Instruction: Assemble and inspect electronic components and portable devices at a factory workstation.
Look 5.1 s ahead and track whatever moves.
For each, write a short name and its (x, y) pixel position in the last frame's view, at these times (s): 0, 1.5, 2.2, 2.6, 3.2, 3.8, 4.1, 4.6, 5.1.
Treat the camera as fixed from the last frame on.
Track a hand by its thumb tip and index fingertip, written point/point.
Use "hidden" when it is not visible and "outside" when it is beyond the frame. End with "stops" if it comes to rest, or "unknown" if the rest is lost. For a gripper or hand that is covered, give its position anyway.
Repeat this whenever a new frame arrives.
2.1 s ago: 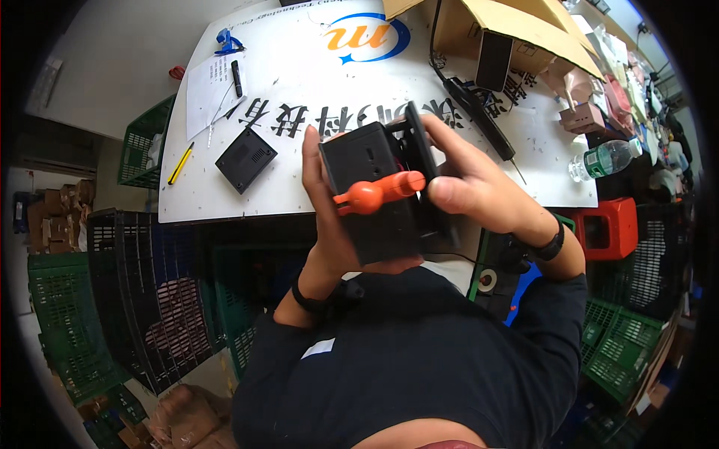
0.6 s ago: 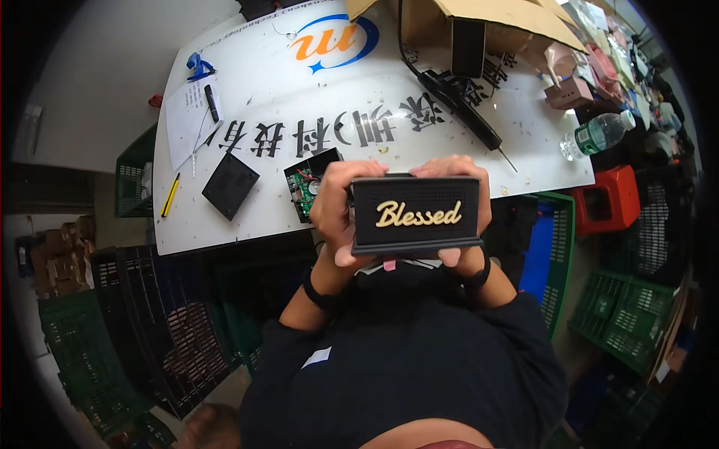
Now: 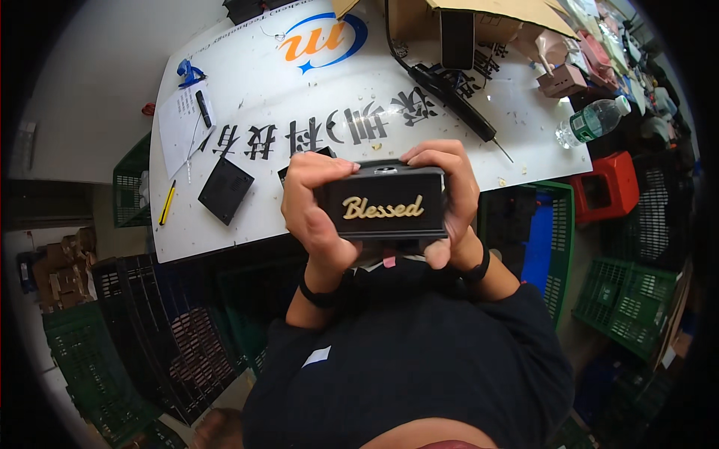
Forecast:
black music box with orange tonearm: (385, 205) (392, 184) (354, 106) stops
black housing with green circuit board: (301, 168) (301, 168) (301, 168) (301, 168) (314, 186) (343, 220) (366, 233) (372, 254) (368, 255)
black square cover plate: (226, 190) (226, 190) (229, 185) (240, 181) (414, 132) (424, 162) (390, 174) (372, 204) (368, 207)
left hand: (312, 229)/(340, 167) (318, 146)/(354, 152) (243, 209)/(205, 177) (260, 211)/(218, 166) (321, 224)/(281, 157) (311, 245)/(319, 149) (313, 213)/(363, 164) (323, 228)/(369, 193) (320, 227)/(361, 190)
right hand: (411, 269)/(423, 158) (427, 159)/(401, 152) (368, 102)/(378, 84) (372, 148)/(379, 86) (442, 155)/(396, 115) (469, 221)/(392, 138) (446, 244)/(379, 134) (426, 266)/(352, 178) (423, 266)/(350, 184)

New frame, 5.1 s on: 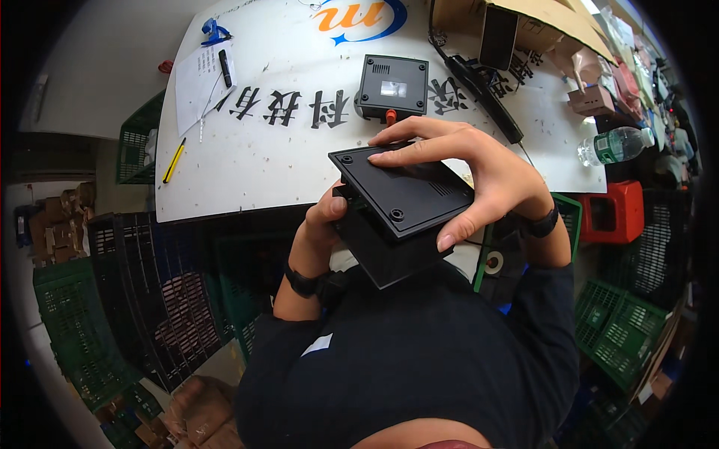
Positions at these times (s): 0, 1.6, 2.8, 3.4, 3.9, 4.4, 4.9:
black housing with green circuit board: (389, 238) (391, 180) (197, 277) (218, 249) (221, 236) (206, 281) (239, 251)
black square cover plate: (403, 187) (391, 211) hidden hidden hidden hidden hidden
left hand: (340, 202)/(383, 171) (368, 216)/(353, 142) (179, 301)/(184, 300) (176, 302)/(187, 294) (193, 308)/(205, 279) (182, 319)/(194, 290) (211, 264)/(212, 256)
right hand: (447, 258)/(382, 161) (403, 213)/(432, 138) (193, 235)/(193, 231) (252, 185)/(254, 184) (271, 183)/(265, 184) (225, 251)/(222, 222) (247, 205)/(246, 189)

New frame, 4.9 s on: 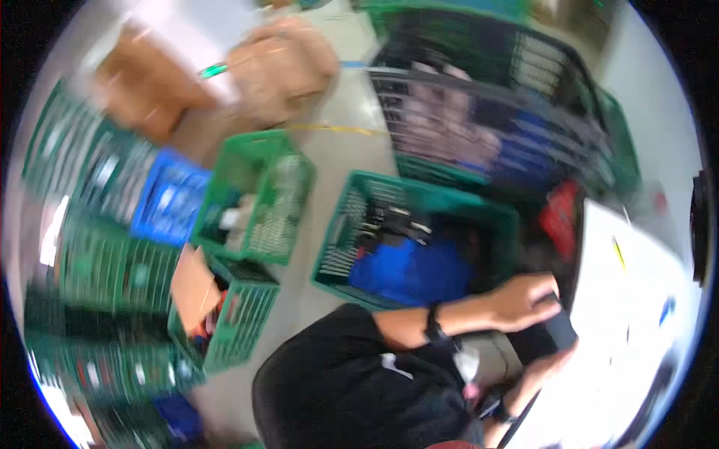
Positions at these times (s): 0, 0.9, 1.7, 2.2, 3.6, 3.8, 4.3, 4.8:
black music box with orange tonearm: hidden outside outside outside (334, 412) (333, 410) (328, 410) (325, 410)
black housing with green circuit board: (541, 331) (580, 391) (552, 422) outside (318, 430) stops
black square cover plate: hidden (585, 392) (555, 422) outside (315, 429) stops
left hand: (555, 314)/(554, 299) (603, 373)/(591, 373) (576, 398)/(574, 385) (601, 394)/(594, 393) (551, 430)/(551, 415) (554, 426)/(555, 411) (543, 434)/(545, 419) (538, 437)/(538, 424)
right hand: (568, 355)/(573, 339) (551, 441)/(583, 439) (527, 433)/(568, 431) outside (330, 430)/(308, 422) (331, 429)/(308, 422) stops

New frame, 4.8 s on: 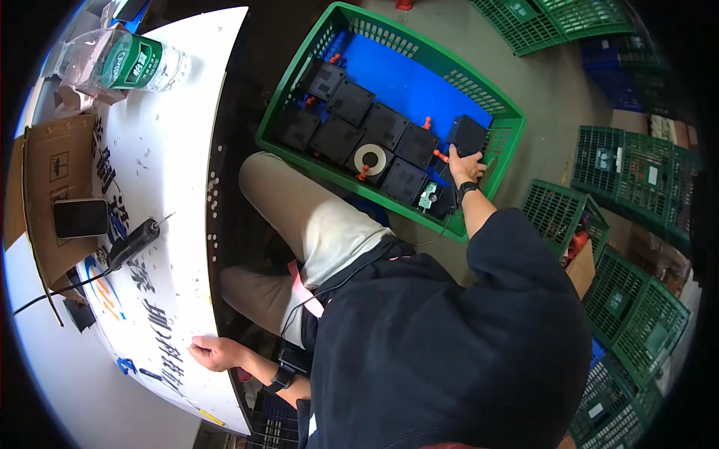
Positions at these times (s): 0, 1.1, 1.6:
black music box with orange tonearm: (452, 174) (329, 211) (311, 211)
left hand: (192, 340)/(201, 340) (313, 241)/(330, 213) (302, 223)/(305, 215)
right hand: (449, 148)/(481, 153) (351, 223)/(313, 167) (341, 188)/(339, 188)

